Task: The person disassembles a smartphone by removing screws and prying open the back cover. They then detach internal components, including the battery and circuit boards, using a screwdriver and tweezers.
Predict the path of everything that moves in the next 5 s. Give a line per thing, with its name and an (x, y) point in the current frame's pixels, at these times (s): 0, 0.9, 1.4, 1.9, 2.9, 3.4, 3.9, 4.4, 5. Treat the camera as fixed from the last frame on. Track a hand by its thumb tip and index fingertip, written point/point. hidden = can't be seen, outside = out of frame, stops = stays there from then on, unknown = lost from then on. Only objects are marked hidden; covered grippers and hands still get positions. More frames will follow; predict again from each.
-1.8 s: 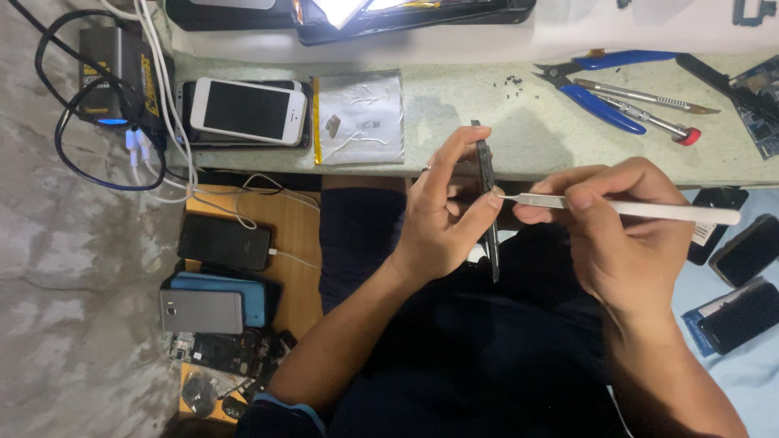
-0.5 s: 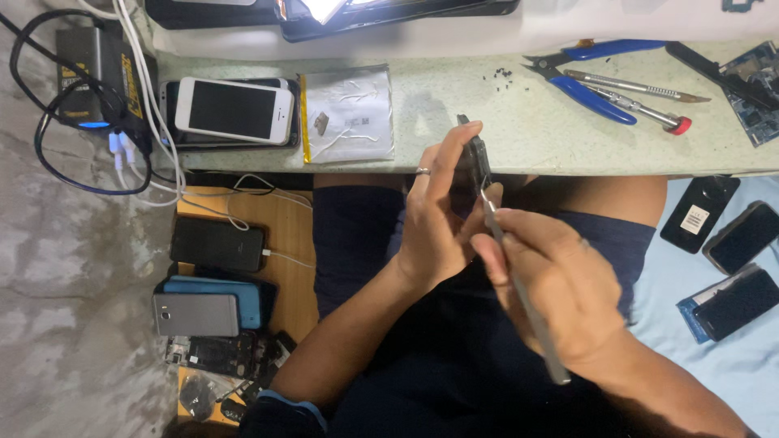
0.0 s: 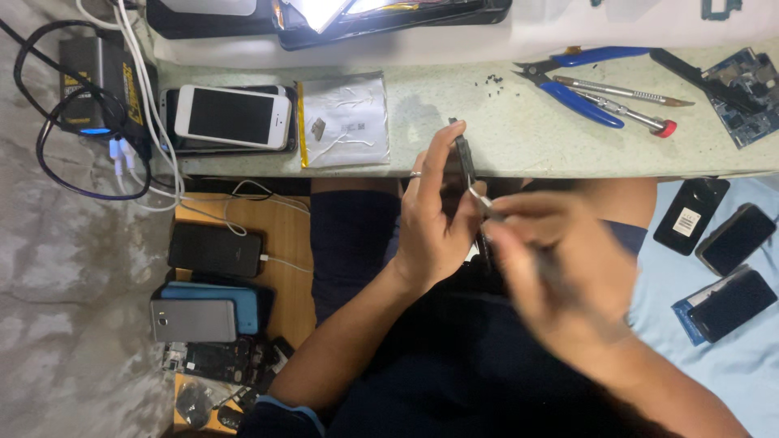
black smartphone with exposed battery: (464, 189) (476, 188) (473, 179) (476, 209) (490, 213) (491, 215) (485, 213) (473, 214) (477, 203)
flat metal pry tool: (548, 268) (595, 219) (539, 272) (585, 224) (595, 247) (598, 243) (546, 264) (519, 267) (507, 261)
left hand: (482, 182)/(454, 129) (506, 193)/(480, 137) (501, 189)/(468, 132) (450, 174)/(463, 113) (465, 178)/(501, 130) (461, 179)/(496, 138) (452, 173)/(489, 126) (439, 193)/(451, 134) (450, 195)/(449, 132)
right hand: (490, 228)/(519, 226) (559, 191)/(574, 212) (511, 218)/(525, 232) (537, 207)/(551, 208) (530, 215)/(538, 225) (532, 212)/(543, 222) (505, 222)/(520, 221) (484, 236)/(503, 235) (477, 231)/(493, 228)

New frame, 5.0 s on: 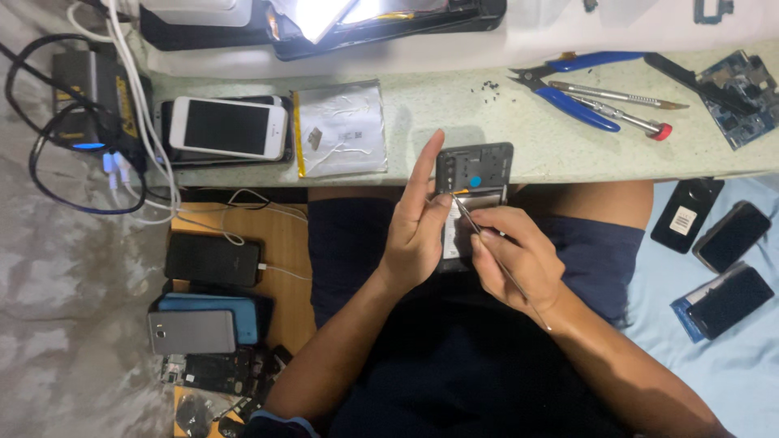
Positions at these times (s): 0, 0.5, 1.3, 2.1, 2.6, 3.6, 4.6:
flat metal pry tool: (502, 264) (499, 253) (571, 248) (600, 198) (554, 250) (556, 249) (529, 259)
right hand: (471, 234)/(486, 231) (473, 225)/(487, 225) (529, 213)/(545, 216) (543, 185)/(552, 189) (519, 214)/(532, 214) (519, 208)/(532, 213) (506, 219)/(520, 223)

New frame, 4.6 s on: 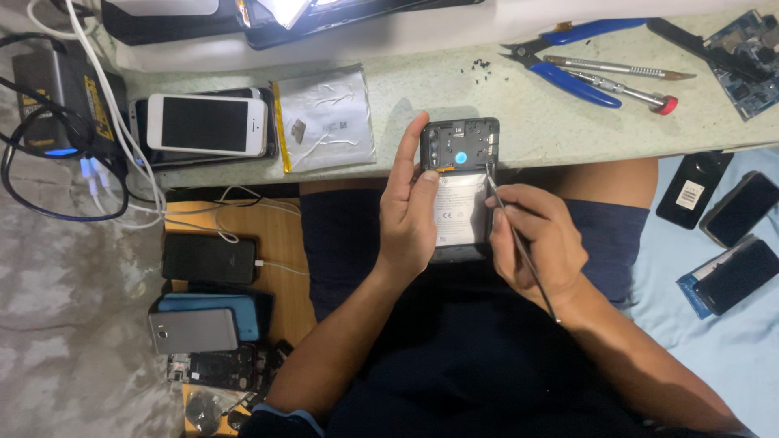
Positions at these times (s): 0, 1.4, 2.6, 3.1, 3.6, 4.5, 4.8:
flat metal pry tool: (522, 247) (523, 242) (504, 241) (481, 248) (501, 238) (514, 243) (546, 220)
left hand: (431, 177)/(421, 119) (433, 180)/(425, 120) (432, 180)/(424, 122) (432, 179)/(420, 121) (434, 181)/(422, 125) (434, 184)/(431, 138) (438, 185)/(439, 139)
right hand: (498, 206)/(512, 211) (487, 200)/(499, 201) (467, 204)/(480, 204) (458, 212)/(471, 217) (464, 210)/(477, 207) (475, 219)/(487, 210) (503, 195)/(514, 182)

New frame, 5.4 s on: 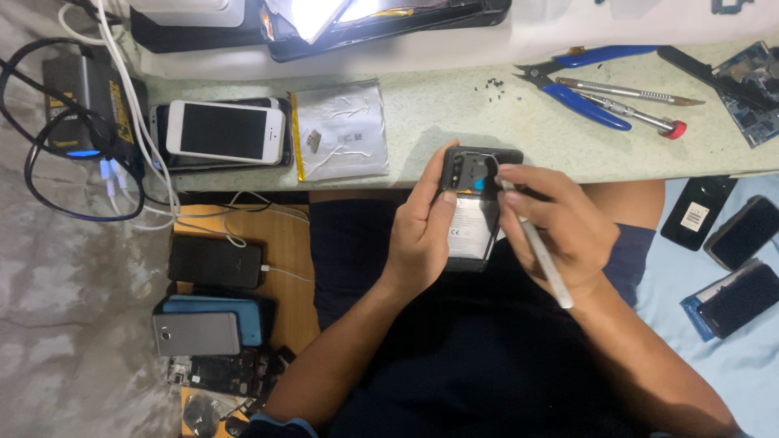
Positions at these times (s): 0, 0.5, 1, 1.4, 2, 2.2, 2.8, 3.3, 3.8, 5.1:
black smartphone with exposed battery: (475, 208) (478, 209) (478, 208) (477, 205) (475, 210) (473, 208) (475, 208) (471, 211) (470, 211) (474, 230)
flat metal pry tool: (532, 235) (514, 236) (515, 238) (558, 233) (617, 241) (613, 241) (615, 228) (567, 265) (583, 255) (565, 267)
left hand: (450, 197)/(452, 146) (457, 199)/(458, 151) (456, 197)/(457, 152) (451, 198)/(451, 149) (446, 192)/(442, 144) (444, 191)/(441, 143) (446, 192)/(445, 142) (443, 190)/(443, 141) (442, 193)/(440, 141) (487, 213)/(451, 148)
right hand: (496, 202)/(513, 196) (483, 207)/(499, 204) (483, 210)/(500, 207) (521, 195)/(536, 189) (552, 211)/(563, 206) (547, 215)/(557, 210) (541, 209)/(547, 209) (526, 220)/(539, 219) (533, 214)/(545, 217) (513, 223)/(536, 222)

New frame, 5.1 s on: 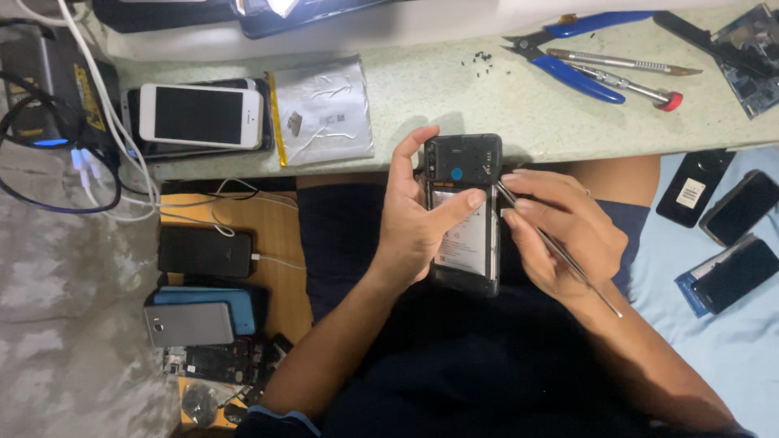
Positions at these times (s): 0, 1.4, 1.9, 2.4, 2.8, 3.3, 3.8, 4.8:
black smartphone with exposed battery: (464, 213) (451, 206) (459, 144) (442, 139) (439, 138) stops
flat metal pry tool: (559, 249) (618, 193) (616, 173) (606, 175) (599, 176) (598, 143) (567, 212) (591, 179)
left hand: (476, 195)/(438, 126) (490, 208)/(443, 110) (500, 169)/(496, 79) (483, 164)/(482, 102) (484, 167)/(475, 114) (489, 166)/(474, 125) stops
right hand: (503, 204)/(527, 203) (553, 180)/(556, 189) (553, 154)/(562, 159) (550, 160)/(561, 164) (541, 162)/(552, 164) (537, 146)/(542, 156) (536, 177)/(522, 189) (544, 159)/(524, 173)

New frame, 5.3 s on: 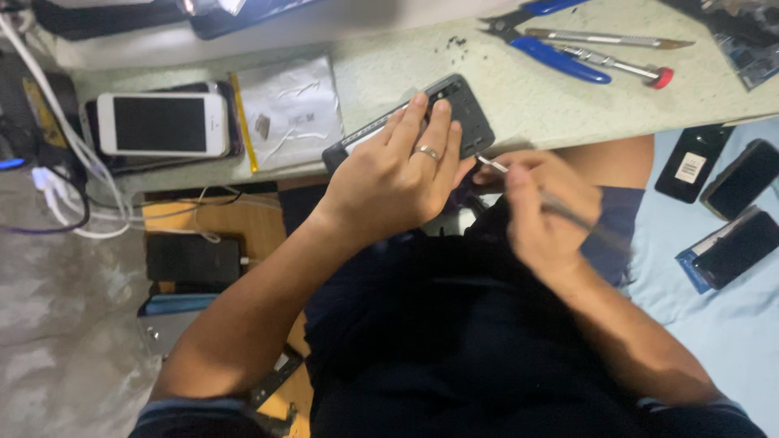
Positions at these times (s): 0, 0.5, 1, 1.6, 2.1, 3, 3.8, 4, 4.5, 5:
black smartphone with exposed battery: (409, 140) (409, 141) (409, 143) (412, 140) (416, 142) (438, 131) (438, 149) (431, 150) (449, 146) (435, 151)
flat metal pry tool: (553, 202) (532, 218) (533, 215) (557, 203) (569, 176) (526, 207) (532, 194) (544, 175) (550, 177) (549, 192)
left hand: (471, 159)/(448, 120) (471, 161)/(449, 122) (473, 159)/(451, 120) (473, 161)/(447, 111) (475, 159)/(447, 110) (474, 160)/(467, 110) (453, 143)/(497, 104) (452, 150)/(488, 102) (466, 136)/(510, 100) (463, 142)/(488, 73)
right hand: (515, 162)/(512, 189) (510, 160)/(512, 180) (505, 160)/(508, 180) (511, 161)/(506, 175) (520, 145)/(503, 174) (491, 166)/(506, 176) (505, 162)/(513, 171) (510, 152)/(517, 171) (512, 150)/(524, 176) (497, 158)/(508, 167)

